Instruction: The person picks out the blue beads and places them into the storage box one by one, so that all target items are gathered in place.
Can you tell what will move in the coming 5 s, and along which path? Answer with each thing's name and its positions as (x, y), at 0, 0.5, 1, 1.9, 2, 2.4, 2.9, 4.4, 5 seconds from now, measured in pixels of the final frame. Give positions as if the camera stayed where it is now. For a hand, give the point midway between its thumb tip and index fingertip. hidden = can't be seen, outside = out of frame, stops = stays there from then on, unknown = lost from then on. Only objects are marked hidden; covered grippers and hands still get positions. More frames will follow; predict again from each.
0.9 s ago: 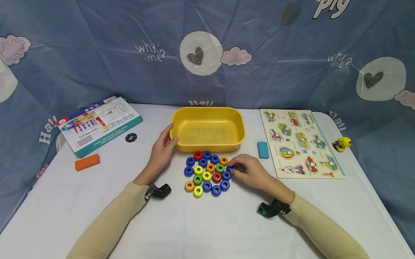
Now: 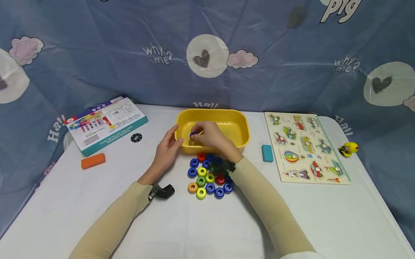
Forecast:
blue bead: (194, 135) (186, 142) stops
blue bead: (230, 178) (230, 178) (230, 178) (230, 178) (231, 177) (230, 171) (205, 136) (197, 138) (197, 138)
right hand: (187, 136) (183, 137) (199, 152) (225, 178) (226, 179) (226, 171) (200, 137) (223, 179) (223, 190)

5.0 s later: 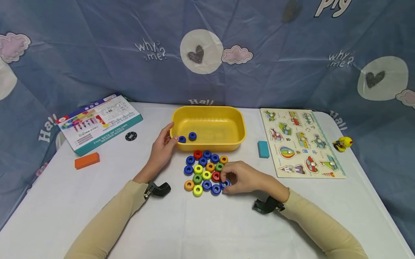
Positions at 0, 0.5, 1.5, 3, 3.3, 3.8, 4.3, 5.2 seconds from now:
blue bead: (224, 184) (223, 163) (203, 134) (199, 138) stops
blue bead: (191, 160) (191, 160) (191, 160) (191, 160) (190, 161) (190, 161) (190, 159) (210, 131)
right hand: (220, 187) (217, 166) (198, 135) (183, 161) (183, 161) (183, 162) (182, 159) (204, 129)

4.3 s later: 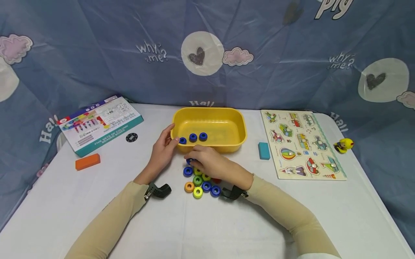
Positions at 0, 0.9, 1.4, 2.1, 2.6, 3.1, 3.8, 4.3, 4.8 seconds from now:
blue bead: (191, 160) (211, 132) (209, 135) (206, 134) (202, 136) stops
blue bead: (215, 160) (215, 160) (215, 160) (215, 160) (215, 160) (215, 160) (215, 160) (215, 160) (211, 125)
right hand: (183, 160) (205, 130) (204, 134) (203, 134) (201, 130) (203, 157) (210, 162) (209, 162) (204, 128)

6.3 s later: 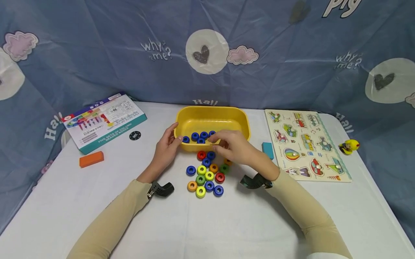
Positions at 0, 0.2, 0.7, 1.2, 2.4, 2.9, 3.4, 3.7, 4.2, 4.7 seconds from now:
blue bead: (211, 155) (211, 155) (210, 156) (213, 159) (221, 132) (213, 135) stops
right hand: (207, 145) (208, 158) (209, 159) (210, 163) (215, 133) (209, 134) (207, 132) (203, 134) (183, 168) (182, 166)

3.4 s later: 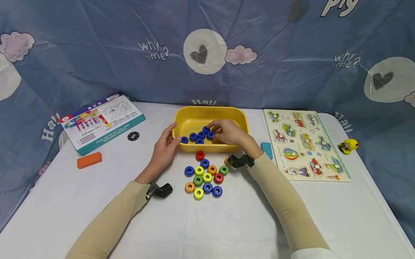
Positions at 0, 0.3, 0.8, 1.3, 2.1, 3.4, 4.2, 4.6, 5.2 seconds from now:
blue bead: (189, 171) (189, 171) (189, 171) (190, 165) (217, 127) (214, 131) stops
blue bead: (205, 163) (205, 163) (205, 163) (205, 163) (205, 163) (205, 163) (205, 163) (204, 163) (216, 127)
right hand: (206, 133) (201, 134) (181, 169) (181, 167) (209, 127) (210, 128) (199, 166) (200, 167) (209, 131)

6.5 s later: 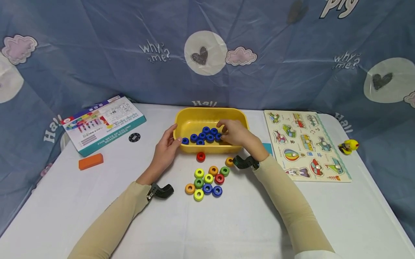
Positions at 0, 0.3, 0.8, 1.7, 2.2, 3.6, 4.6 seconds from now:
blue bead: (217, 191) (217, 191) (216, 190) (220, 146) (225, 129) (222, 132) (222, 132)
right hand: (214, 133) (202, 146) (208, 196) (214, 149) (219, 129) (198, 181) (202, 195)

